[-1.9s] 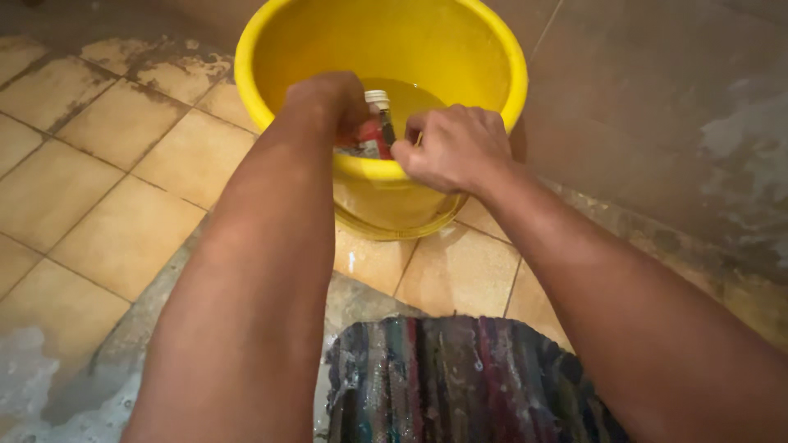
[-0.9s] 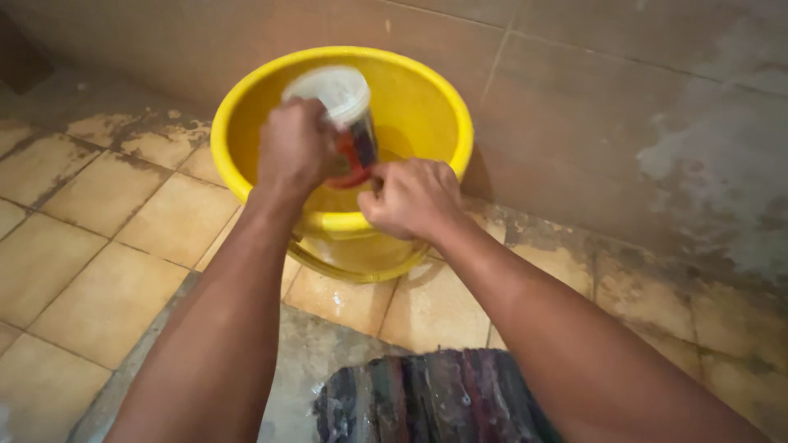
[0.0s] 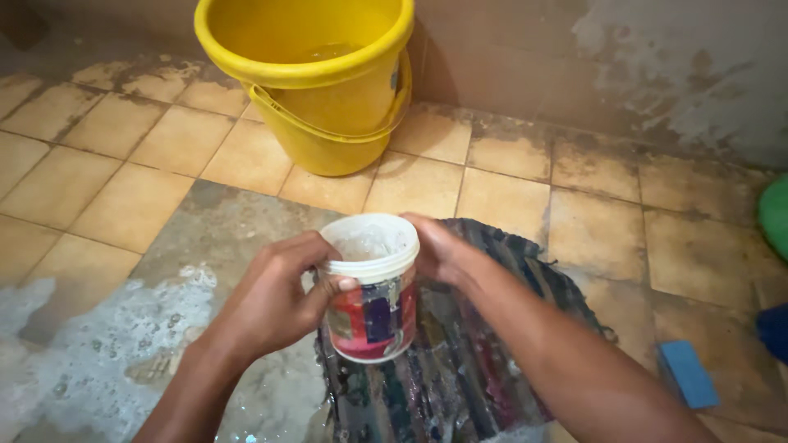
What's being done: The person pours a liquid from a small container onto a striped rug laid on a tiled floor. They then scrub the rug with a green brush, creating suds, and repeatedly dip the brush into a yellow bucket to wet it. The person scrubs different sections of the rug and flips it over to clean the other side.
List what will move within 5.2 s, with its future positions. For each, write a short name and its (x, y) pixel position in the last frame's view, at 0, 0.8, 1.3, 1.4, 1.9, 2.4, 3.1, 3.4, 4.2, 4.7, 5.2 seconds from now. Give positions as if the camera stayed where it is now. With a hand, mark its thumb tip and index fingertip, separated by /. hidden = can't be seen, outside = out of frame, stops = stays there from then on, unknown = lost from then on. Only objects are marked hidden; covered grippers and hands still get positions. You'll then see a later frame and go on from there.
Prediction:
small white plastic tub with red label: (371, 289) (500, 364) (433, 377) (430, 378) (429, 377) (451, 374) (515, 344) (482, 378) (506, 358) (527, 370) (615, 425)
striped rag rug: (458, 345) (458, 345) (455, 335) (448, 333) (451, 329) (443, 357) stops
left hand: (349, 281)/(341, 269) (494, 354)/(497, 330) (428, 383)/(422, 369) (424, 384)/(420, 369) (425, 387)/(419, 373) (454, 368)/(448, 354) (517, 345)/(511, 317) (491, 346)/(477, 323) (515, 363)/(505, 332) (536, 344)/(520, 319) (511, 326)/(511, 332)
right hand: (391, 218)/(366, 231) (480, 264)/(474, 266) (509, 254)/(526, 247) (507, 253)/(526, 247) (516, 244)/(521, 245) (503, 248)/(493, 259) (513, 259)/(507, 260) (521, 261)/(514, 271) (544, 267)/(517, 265) (546, 346)/(532, 307) (628, 361)/(522, 362)

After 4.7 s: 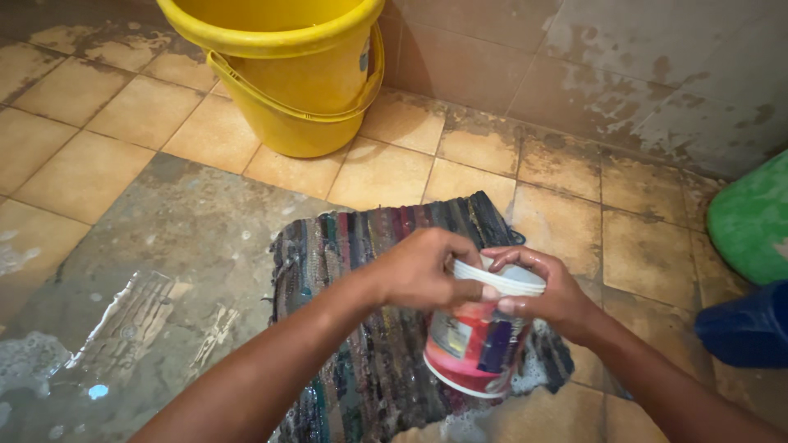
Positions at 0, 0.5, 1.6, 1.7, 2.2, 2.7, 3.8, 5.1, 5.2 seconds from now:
small white plastic tub with red label: (483, 327) (561, 375) (517, 316) (518, 313) (440, 317) (395, 295) (361, 298) (198, 297) (198, 297)
dark scrub brush with green bristles: hidden hidden hidden hidden hidden hidden (658, 375) (379, 295) (378, 292)
left hand: (489, 297)/(479, 278) (479, 299)/(480, 306) (448, 279)/(450, 295) (447, 281)/(454, 290) (441, 318)/(427, 258) (383, 334)/(378, 295) (356, 340)/(336, 314) (222, 335)/(178, 303) (256, 340)/(238, 318)
right hand: (503, 306)/(495, 271) (572, 312)/(480, 322) (500, 239)/(459, 256) (498, 236)/(460, 251) (456, 315)/(451, 271) (540, 342)/(547, 324) (652, 403)/(676, 364) (378, 319)/(377, 280) (375, 314)/(372, 270)

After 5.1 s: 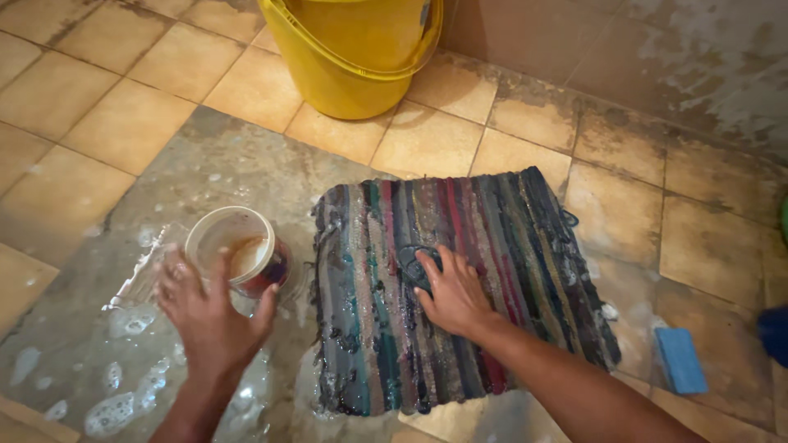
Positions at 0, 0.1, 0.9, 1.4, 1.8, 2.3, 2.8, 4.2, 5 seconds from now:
dark scrub brush with green bristles: (421, 266) (421, 263) (413, 263) (443, 237) (428, 250) (381, 290) (387, 227) (392, 321) (404, 308)
left hand: (267, 291)/(227, 255) (301, 300)/(286, 276) (364, 347)/(347, 289) (366, 348)/(347, 291) (364, 347)/(345, 291) (362, 355)/(344, 289) (360, 350)/(332, 286) (363, 357)/(330, 283) (361, 356)/(332, 292)
right hand: (419, 290)/(421, 251) (416, 285)/(417, 240) (400, 287)/(408, 263) (422, 271)/(434, 239) (407, 278)/(426, 251) (370, 324)/(348, 290) (383, 249)/(373, 215) (385, 338)/(381, 305) (396, 339)/(397, 299)

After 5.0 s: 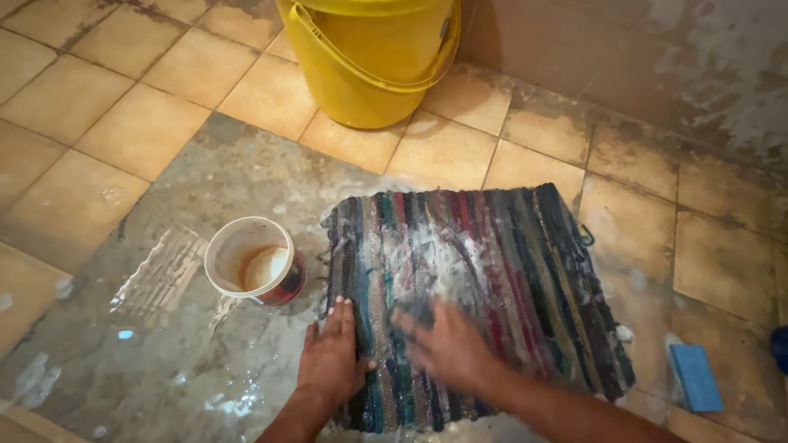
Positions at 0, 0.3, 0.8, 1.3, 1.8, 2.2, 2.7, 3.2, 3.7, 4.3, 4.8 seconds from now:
dark scrub brush with green bristles: (415, 317) (437, 301) (436, 314) (453, 293) (454, 288) (398, 313) (382, 310) (357, 340) (355, 337) (395, 240) (413, 266)
left hand: (371, 365)/(342, 299) (369, 360)/(345, 300) (368, 359)/(343, 303) (367, 355)/(342, 302) (361, 347)/(341, 304) (356, 390)/(344, 325) (354, 408)/(331, 320) (353, 415)/(323, 322) (354, 411)/(322, 321) (352, 412)/(321, 322) (354, 404)/(329, 327)
right hand: (407, 349)/(407, 308) (434, 333)/(412, 301) (440, 344)/(413, 318) (445, 328)/(436, 292) (445, 316)/(439, 275) (401, 349)/(378, 314) (377, 346)/(360, 304) (358, 374)/(339, 333) (360, 369)/(332, 338) (391, 270)/(381, 236) (408, 295)/(400, 255)

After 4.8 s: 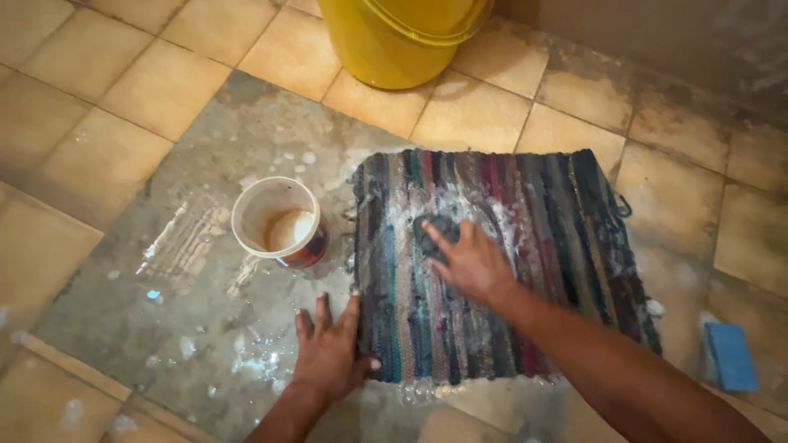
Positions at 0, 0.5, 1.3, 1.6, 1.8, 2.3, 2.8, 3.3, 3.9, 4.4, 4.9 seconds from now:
dark scrub brush with green bristles: (437, 235) (411, 300) (439, 285) (402, 374) (456, 274) (467, 282) (462, 267) (457, 246) (437, 300) (479, 238) (510, 228)
left hand: (375, 368)/(351, 293) (374, 368)/(361, 298) (371, 386)/(360, 296) (367, 377)/(361, 294) (374, 381)/(360, 296) (384, 370)/(360, 297) (384, 354)/(365, 297) (401, 359)/(392, 285) (394, 348)/(388, 287) (392, 344)/(386, 288) (392, 341)/(387, 286)
right hand: (431, 264)/(424, 224) (410, 335)/(390, 296) (437, 325)/(417, 287) (411, 399)/(383, 363) (449, 306)/(437, 269) (461, 316)/(449, 276) (450, 296)/(450, 256) (450, 274)/(448, 234) (436, 326)/(417, 287) (470, 267)/(474, 227) (497, 254)/(504, 214)

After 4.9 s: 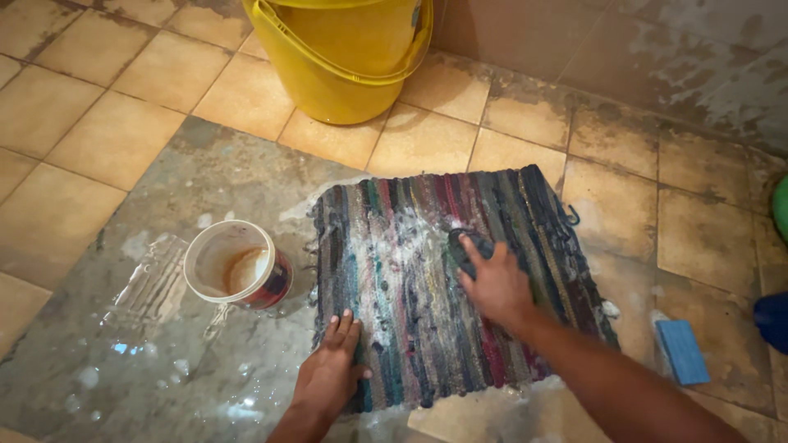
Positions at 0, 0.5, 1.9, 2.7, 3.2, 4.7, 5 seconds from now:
dark scrub brush with green bristles: (470, 250) (466, 252) (390, 233) (347, 269) (352, 244) (393, 313) (423, 330)
left hand: (366, 374)/(358, 319) (359, 368)/(352, 321) (351, 383)/(309, 320) (353, 384)/(314, 328) (351, 387)/(313, 329) (339, 398)/(318, 322) (336, 394)/(318, 322)
right hand: (461, 276)/(464, 238) (457, 277)/(462, 238) (381, 268)/(372, 234) (358, 295)/(328, 269) (347, 269)/(339, 232) (397, 348)/(382, 311) (430, 358)/(402, 332)

